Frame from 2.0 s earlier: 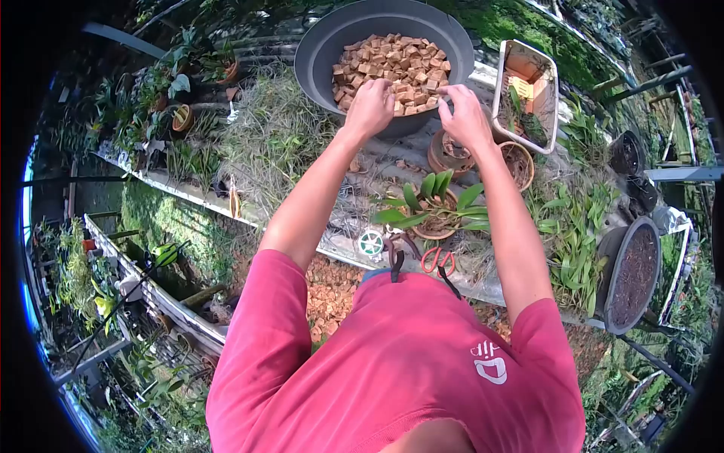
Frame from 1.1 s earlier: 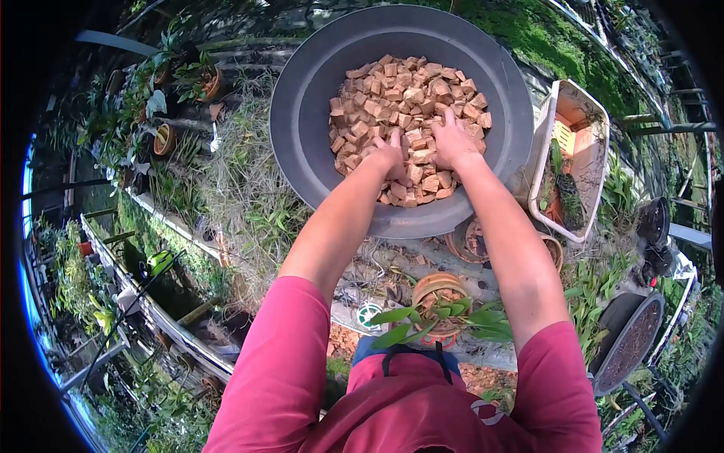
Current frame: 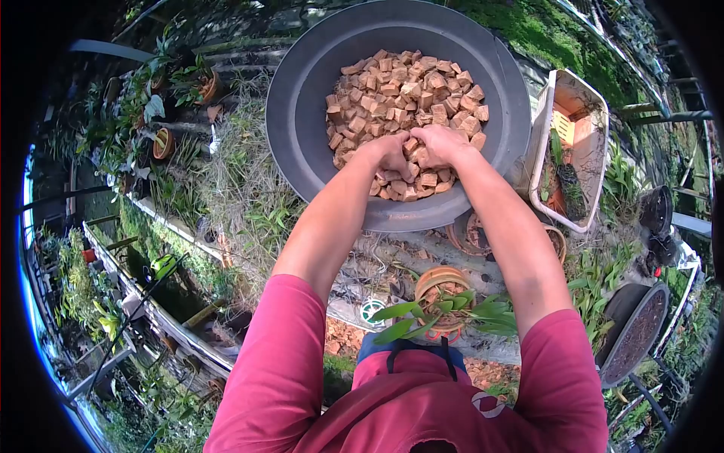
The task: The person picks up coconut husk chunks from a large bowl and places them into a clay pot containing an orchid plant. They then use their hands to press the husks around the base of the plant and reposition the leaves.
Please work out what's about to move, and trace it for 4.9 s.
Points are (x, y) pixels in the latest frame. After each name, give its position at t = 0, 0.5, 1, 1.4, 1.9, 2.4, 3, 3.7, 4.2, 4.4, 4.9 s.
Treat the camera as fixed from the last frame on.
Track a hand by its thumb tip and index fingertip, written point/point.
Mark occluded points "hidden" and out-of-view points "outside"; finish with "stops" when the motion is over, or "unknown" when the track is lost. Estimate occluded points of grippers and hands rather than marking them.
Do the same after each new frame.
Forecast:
handful of coconut husk chunks: (414, 152) (406, 130) (402, 141) (371, 144) (407, 279) (411, 277) (439, 284) (441, 295) (447, 294) (447, 298) (430, 286)
green orchid plant division: (482, 311) (482, 311) (482, 311) (482, 311) (482, 311) (484, 307) (479, 296) (479, 294) stops
left hand: (408, 182)/(412, 143) (406, 124)/(408, 111) (400, 105)/(400, 105) (367, 111)/(374, 116) (400, 254)/(412, 248) (422, 258)/(419, 256) (456, 272)/(457, 266) (458, 282)/(458, 276) (454, 297)/(453, 287) (457, 308)/(454, 290) (453, 290)/(450, 277)
right hand: (423, 163)/(413, 137) (413, 140)/(408, 106) (414, 110)/(400, 103) (513, 181)/(508, 165) (431, 324)/(470, 273) (455, 320)/(460, 306) (460, 311)/(465, 300) stops

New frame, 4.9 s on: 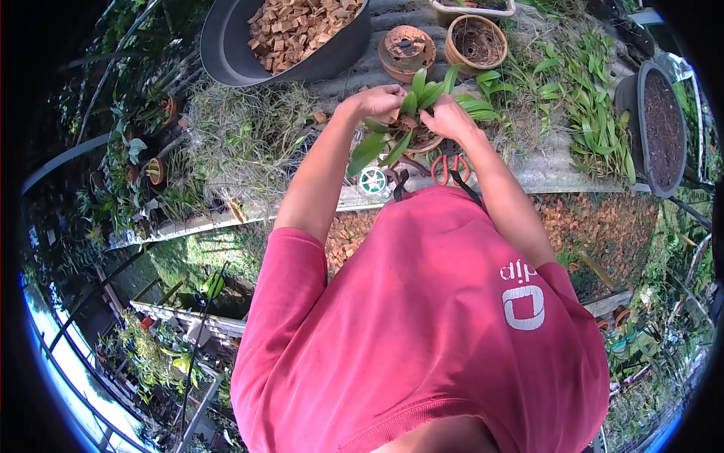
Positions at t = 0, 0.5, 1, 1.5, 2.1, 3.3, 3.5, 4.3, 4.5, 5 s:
handful of coconut husk chunks: (391, 113) (378, 109) (382, 117) hidden hidden (400, 98) (396, 91) (381, 95) stops
green orchid plant division: (433, 93) (423, 95) (431, 94) (436, 94) (442, 93) (446, 84) (446, 80) (440, 76) stops
left hand: (409, 102)/(407, 101) (383, 92)/(390, 89) (388, 129)/(384, 110) (398, 132)/(390, 114) (393, 132)/(388, 113) (438, 103)/(434, 111) (429, 90)/(426, 100) (408, 70)/(402, 87) stops
right hand: (424, 113)/(423, 101) (422, 112)/(421, 102) (429, 109)/(445, 92) (438, 114)/(449, 104) (444, 112)/(452, 100) (441, 94)/(447, 81) (442, 95)/(449, 81) (434, 105)/(434, 101) (436, 92)/(436, 97) (432, 100)/(429, 98)

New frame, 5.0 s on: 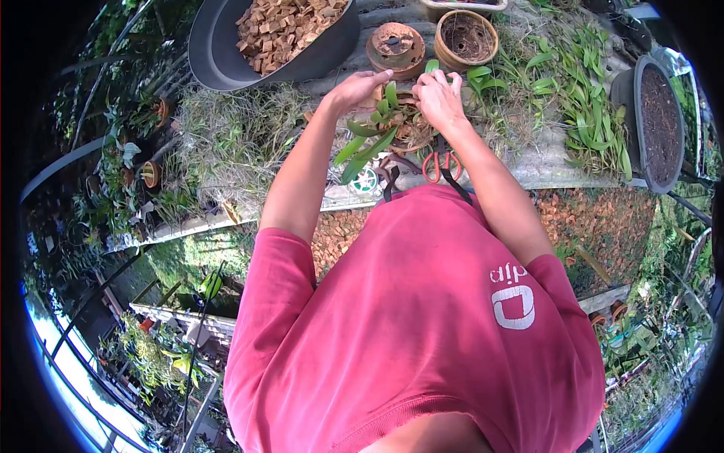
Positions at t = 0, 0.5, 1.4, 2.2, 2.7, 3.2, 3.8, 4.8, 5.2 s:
handful of coconut husk chunks: (370, 97) (369, 97) (383, 175) (404, 167) hidden hidden hidden hidden hidden
green orchid plant division: (430, 70) (432, 82) (438, 111) (441, 99) (440, 94) (435, 93) (443, 99) (426, 87) (418, 97)
left hand: (392, 71)/(388, 85) (390, 71)/(386, 84) (372, 141)/(393, 149) (396, 139)/(402, 141) (421, 132)/(399, 120) (422, 136)/(410, 127) (413, 152)/(407, 137) (412, 135)/(400, 137) (415, 137)/(399, 126)
right hand: (421, 98)/(418, 96) (419, 96)/(419, 98) (439, 147)/(439, 150) (421, 144)/(415, 129) (439, 124)/(442, 117) (427, 112)/(428, 109) (427, 124)/(423, 115) (413, 111)/(407, 103) (422, 128)/(416, 120)

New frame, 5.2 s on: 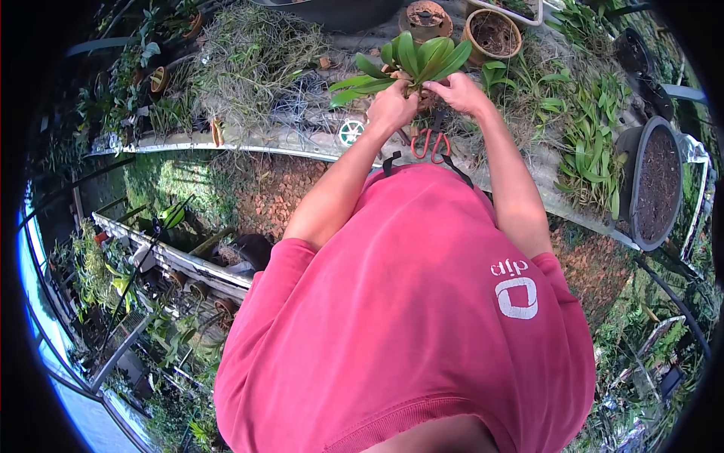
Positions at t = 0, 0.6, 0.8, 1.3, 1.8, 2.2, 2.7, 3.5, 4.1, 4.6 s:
green orchid plant division: (430, 61) (417, 60) (410, 57) (393, 46) (392, 46) (399, 46) (440, 49) (533, 101) (475, 86) (463, 75)
loose orchid leaf: hidden hidden (475, 88) (440, 52) (445, 55) (444, 59) (501, 126) hidden hidden hidden
left hand: (415, 94)/(404, 84) (409, 83)/(406, 86) (407, 83)/(403, 86) (405, 76)/(399, 75) (398, 81)/(395, 80) (396, 84)/(394, 86) (432, 88)/(429, 91) (512, 134)/(507, 136) (441, 100)/(443, 91) (384, 83)/(386, 90)
right hand: (424, 87)/(422, 81) (429, 98)/(432, 94) (421, 86)/(424, 83) (427, 99)/(426, 94) (423, 93)/(434, 92) (422, 100)/(429, 98) (521, 128)/(525, 134) (600, 188)/(593, 177) (442, 97)/(438, 88) (433, 82)/(436, 81)

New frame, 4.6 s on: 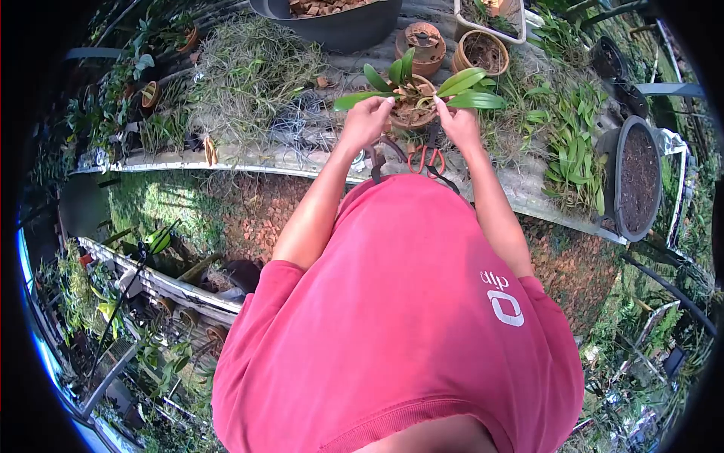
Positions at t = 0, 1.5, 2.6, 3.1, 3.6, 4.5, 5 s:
green orchid plant division: (462, 92) (447, 93) (442, 84) (444, 100) (444, 107) (413, 118) (418, 123)
left hand: (393, 99)/(391, 107) (417, 123)/(409, 106) (415, 120)/(418, 110) (409, 113)/(406, 100) (419, 107)/(415, 106) (412, 113)/(412, 107) (413, 111)/(416, 108)
right hand: (436, 99)/(437, 98) (421, 103)/(418, 99) (418, 101)/(415, 96) (424, 116)/(426, 104) (424, 110)/(427, 106) (427, 117)/(428, 101) (431, 119)/(433, 105)

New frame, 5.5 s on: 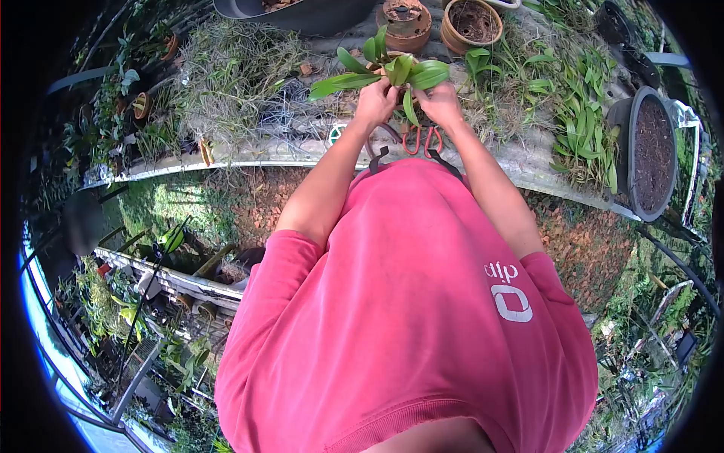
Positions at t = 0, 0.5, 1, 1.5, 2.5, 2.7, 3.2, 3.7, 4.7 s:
green orchid plant division: (412, 79) (412, 101) (423, 87) (409, 100) (416, 85) (416, 89) (420, 86) (429, 78) (422, 79)

